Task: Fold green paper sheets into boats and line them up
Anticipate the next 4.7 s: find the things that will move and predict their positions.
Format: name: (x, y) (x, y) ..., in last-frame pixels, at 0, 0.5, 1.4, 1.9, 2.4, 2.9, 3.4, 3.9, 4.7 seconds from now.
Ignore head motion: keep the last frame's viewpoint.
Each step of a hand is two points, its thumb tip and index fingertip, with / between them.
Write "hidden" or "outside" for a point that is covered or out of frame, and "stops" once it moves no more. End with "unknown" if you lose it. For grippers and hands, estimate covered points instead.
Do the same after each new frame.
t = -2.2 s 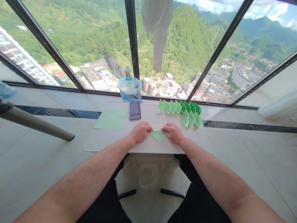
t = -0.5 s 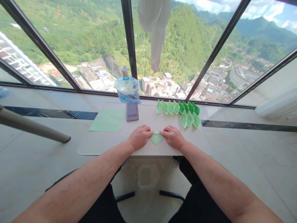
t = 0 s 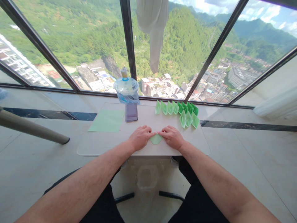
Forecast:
left hand: (149, 136)/(156, 134) (150, 135)/(156, 134) (155, 135)/(158, 136) (154, 136)/(157, 137) (155, 137)/(155, 139) (162, 148)/(158, 137) stops
right hand: (162, 135)/(158, 134) (168, 133)/(165, 134) (166, 134)/(164, 135) (166, 136)/(164, 136) (166, 136)/(165, 137) (162, 140)/(159, 135) (162, 140)/(159, 135) (162, 141)/(159, 136) (173, 140)/(170, 135)

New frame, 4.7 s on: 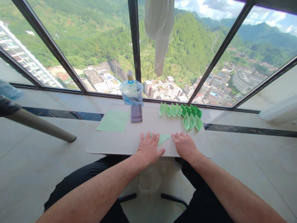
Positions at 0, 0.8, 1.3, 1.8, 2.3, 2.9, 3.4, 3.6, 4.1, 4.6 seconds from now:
light green folded paper: (162, 139) (159, 139) (160, 139) (159, 138) (159, 137) (158, 121) (159, 127) (159, 126) stops
left hand: (165, 149)/(160, 135) (164, 148)/(157, 135) (163, 149)/(156, 134) (156, 142)/(145, 132) (157, 142)/(157, 132) (164, 124)/(157, 121) (164, 124)/(161, 120) (163, 125)/(160, 120) (163, 125)/(159, 121) (164, 122)/(160, 118)
right hand: (177, 141)/(173, 136) (163, 142)/(160, 136) (171, 142)/(168, 139) (172, 141)/(171, 140) (162, 135)/(161, 131) (159, 128)/(160, 129) (158, 129)/(159, 128) (158, 128)/(159, 127) (157, 128)/(159, 127) (157, 126)/(160, 125)

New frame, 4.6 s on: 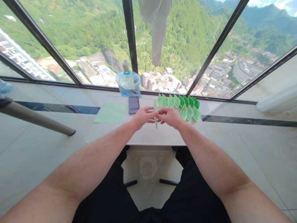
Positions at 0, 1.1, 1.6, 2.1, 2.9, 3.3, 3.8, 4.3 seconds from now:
left hand: (161, 113)/(157, 109) (156, 116)/(162, 114) (156, 115)/(158, 117) (155, 113)/(157, 108) (158, 119)/(156, 107) (157, 116)/(153, 107) (154, 107)/(152, 106) (157, 110)/(153, 113)
right hand: (154, 116)/(157, 116) (161, 114)/(158, 117) (161, 113)/(159, 106) (159, 115)/(156, 110) (156, 113)/(157, 111) (160, 109)/(162, 107) (156, 116)/(158, 114) (157, 111)/(158, 106)

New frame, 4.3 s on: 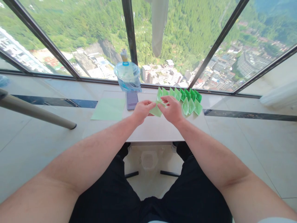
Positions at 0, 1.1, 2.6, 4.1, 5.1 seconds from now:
right hand: (159, 105)/(160, 99) (160, 105)/(159, 107) (159, 105)/(159, 106) (158, 105)/(159, 104) (158, 107)/(158, 107)

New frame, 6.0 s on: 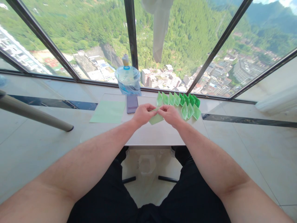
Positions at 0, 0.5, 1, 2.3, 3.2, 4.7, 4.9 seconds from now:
light green folded paper: (156, 117) (155, 120) (154, 118) (154, 112) (160, 111) (155, 99) (155, 99)
left hand: (158, 112)/(156, 111) (157, 110)/(155, 112) (154, 109)/(153, 112) (152, 104)/(150, 106) (155, 109)/(154, 107) (154, 106)/(152, 108) (154, 106)/(151, 108)
right hand: (157, 111)/(159, 114) (156, 113)/(158, 115) (156, 114)/(157, 112) (157, 106)/(160, 109) (161, 110)/(160, 110) (161, 105)/(161, 105) (162, 105)/(161, 107)

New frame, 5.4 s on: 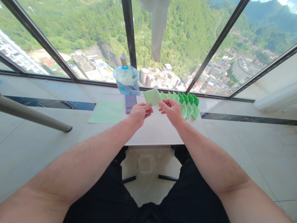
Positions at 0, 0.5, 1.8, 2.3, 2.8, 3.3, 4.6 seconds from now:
light green folded paper: (153, 97) (155, 98) (157, 111) (156, 113) (154, 112) (153, 116) (155, 117)
left hand: (153, 104)/(149, 107) (155, 104)/(150, 107) (158, 106)/(154, 107) (159, 107)/(156, 108) (157, 108)/(152, 111) (157, 113)/(153, 116) (159, 114)/(155, 115)
right hand: (160, 102)/(160, 103) (161, 101)/(162, 105) (157, 107)/(161, 110) (154, 109)/(162, 114) (155, 110)/(158, 111) (156, 112)/(156, 112) (156, 114)/(156, 112)

